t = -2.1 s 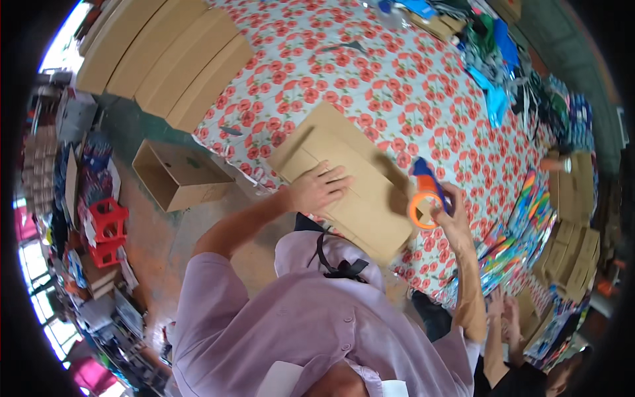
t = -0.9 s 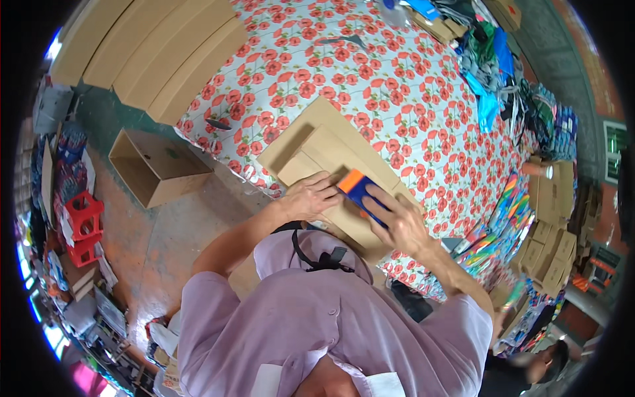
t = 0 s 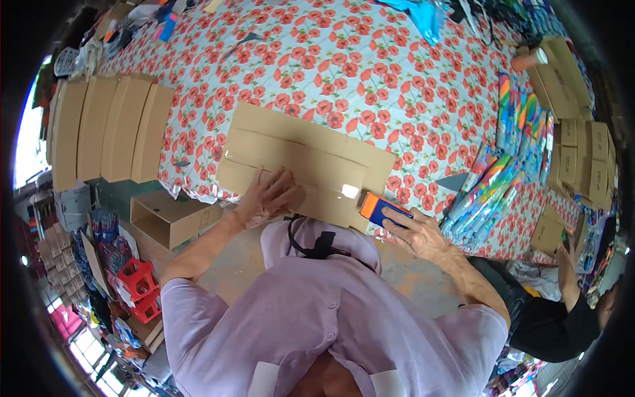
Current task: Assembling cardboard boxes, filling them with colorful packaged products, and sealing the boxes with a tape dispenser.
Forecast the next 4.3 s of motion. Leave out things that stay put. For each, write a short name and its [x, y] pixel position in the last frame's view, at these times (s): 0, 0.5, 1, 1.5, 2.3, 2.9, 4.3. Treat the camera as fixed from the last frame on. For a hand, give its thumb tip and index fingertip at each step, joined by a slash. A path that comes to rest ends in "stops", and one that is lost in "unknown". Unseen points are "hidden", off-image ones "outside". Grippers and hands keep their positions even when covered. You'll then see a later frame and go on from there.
orange and blue tape dispenser: [382, 210] [380, 208] [411, 136] [414, 133] stops
long brown cardboard box: [293, 179] [297, 174] [295, 173] [301, 166] [172, 136] stops
long brown cardboard box: [313, 137] [313, 137] [313, 137] [313, 137] [314, 161] [308, 162] [302, 174]
left hand: [291, 212]/[296, 192] [347, 211]/[355, 200] [326, 186]/[326, 167] [248, 148]/[238, 141] [184, 174]/[178, 162] [273, 146]/[284, 113] [237, 188]/[245, 162]
right hand: [395, 235]/[383, 222] [391, 233]/[381, 222] [416, 141]/[420, 130] [371, 182]/[357, 175] [244, 155]/[250, 142] [373, 192]/[377, 197] [351, 215]/[349, 202]

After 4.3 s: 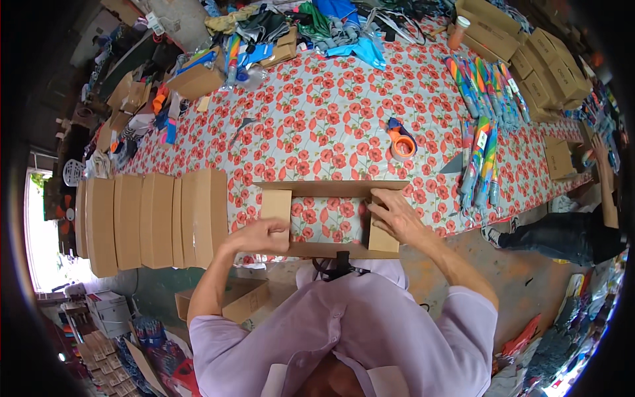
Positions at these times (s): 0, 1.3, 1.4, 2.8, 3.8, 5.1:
orange and blue tape dispenser: [401, 141] [389, 129] [386, 131] [322, 214] [434, 210] [424, 142]
long brown cardboard box: [330, 218] [353, 215] [357, 216] [349, 217] [363, 216] [351, 194]
left hand: [279, 237]/[280, 214] [307, 216]/[286, 193] [308, 216]/[284, 193] [279, 221]/[282, 221] [293, 211]/[277, 200] [257, 186]/[250, 181]
right hand: [381, 221]/[374, 209] [396, 138]/[395, 120] [393, 137]/[388, 112] [344, 227]/[328, 214] [443, 221]/[434, 213] [458, 186]/[465, 180]

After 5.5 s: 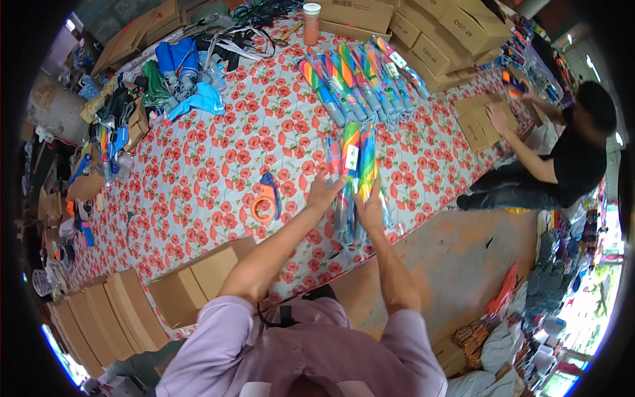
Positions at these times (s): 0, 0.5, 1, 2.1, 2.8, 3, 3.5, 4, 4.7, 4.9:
bunch of packaged rainbow umbrellas: [354, 179] [335, 183] [180, 312] [223, 269] [215, 259] [215, 255] [227, 256] [236, 267] stops
bunch of packaged rainbow umbrellas: [323, 87] [323, 87] [323, 87] [323, 87] [323, 87] [323, 87] [323, 87] [323, 87] [305, 101] [292, 122]
left hand: [344, 179]/[322, 173] [339, 191]/[317, 177] [165, 329]/[163, 297] [195, 267]/[193, 255] [234, 271]/[228, 253] [238, 266]/[237, 251] [240, 286]/[244, 264] [299, 127]/[294, 124] [301, 96]/[298, 96] [291, 112]/[274, 109]
right hand: [355, 197]/[376, 177] [330, 211]/[350, 187] [169, 346]/[168, 335] [248, 258]/[242, 249] [230, 244]/[226, 236] [231, 243]/[226, 237] [286, 218]/[281, 205] [331, 190]/[338, 177] [305, 104]/[318, 100] [295, 122]/[297, 126]

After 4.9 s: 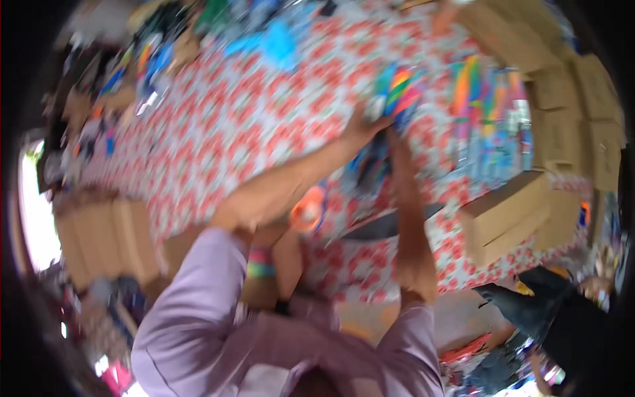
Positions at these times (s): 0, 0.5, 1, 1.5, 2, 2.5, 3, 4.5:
bunch of packaged rainbow umbrellas: [385, 127] [138, 269] [215, 265] [236, 242] [231, 241] [248, 263] stops
bunch of packaged rainbow umbrellas: [474, 114] [474, 114] [474, 114] [474, 114] [474, 114] [482, 103] [459, 111] [182, 285]
left hand: [391, 120]/[372, 98] [117, 285]/[110, 202] [224, 279]/[224, 267] [240, 249]/[240, 232] [224, 266]/[231, 248] [266, 234]/[272, 209] [441, 121]/[418, 101] [172, 286]/[187, 249]
right hand: [389, 131]/[387, 129] [132, 298]/[102, 177] [213, 271]/[201, 242] [244, 242]/[218, 227] [228, 253]/[214, 243] [471, 120]/[490, 114] [465, 138]/[490, 128] [176, 289]/[179, 282]

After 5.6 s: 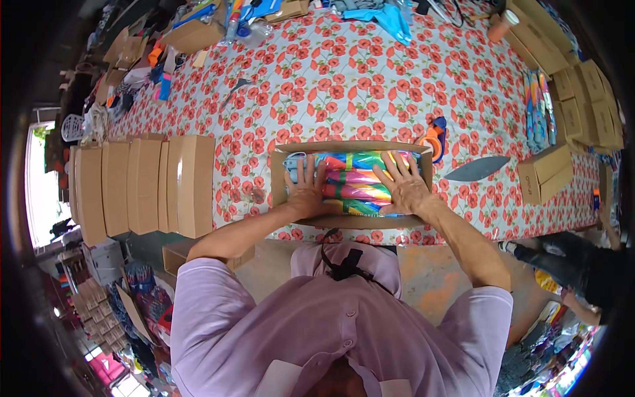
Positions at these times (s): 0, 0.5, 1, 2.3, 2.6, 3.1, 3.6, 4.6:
orange and blue tape dispenser: [435, 140] [435, 140] [435, 140] [435, 140] [435, 140] [435, 140] [435, 140] [374, 115]
long brown cardboard box: [351, 185] [351, 185] [353, 185] [341, 207] [342, 200] [336, 209] [330, 208] [351, 181]
left hand: [337, 209]/[321, 161] [269, 193]/[265, 158] [305, 204]/[312, 162] [303, 226]/[292, 187] [298, 213]/[290, 176] [320, 226]/[323, 212] [323, 228]/[325, 216] [342, 211]/[339, 187]
right hand: [381, 211]/[376, 166] [440, 171]/[449, 149] [394, 192]/[395, 164] [385, 224]/[387, 182] [372, 156]/[376, 140] [353, 202]/[355, 178] [343, 205]/[349, 177] [382, 120]/[387, 97]

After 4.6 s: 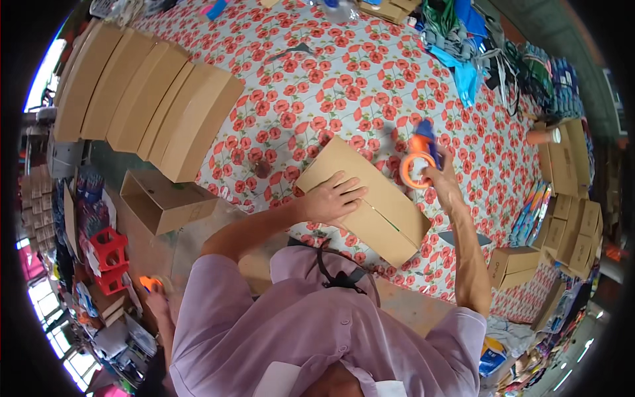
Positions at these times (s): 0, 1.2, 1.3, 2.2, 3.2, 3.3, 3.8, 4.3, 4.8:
orange and blue tape dispenser: [421, 159] [337, 175] [347, 182] [430, 248] [465, 243] [465, 243] [465, 243] hidden hidden
long brown cardboard box: [364, 201] [365, 199] [365, 200] [365, 204] [348, 191] [370, 196] [328, 225] [182, 122] [200, 123]
left hand: [342, 224]/[352, 202] [343, 232]/[347, 211] [343, 231]/[347, 209] [341, 230]/[357, 207] [339, 143]/[330, 128] [330, 152]/[315, 140] [274, 208]/[262, 201] [140, 161]/[133, 160] [194, 222]/[192, 218]
right hand: [425, 166]/[435, 147] [347, 193]/[346, 183] [356, 202]/[354, 191] [427, 265]/[424, 254] [425, 227]/[430, 217] [422, 220]/[408, 216] [405, 210]/[382, 204] [229, 34]/[239, 42] [189, 65]/[195, 54]

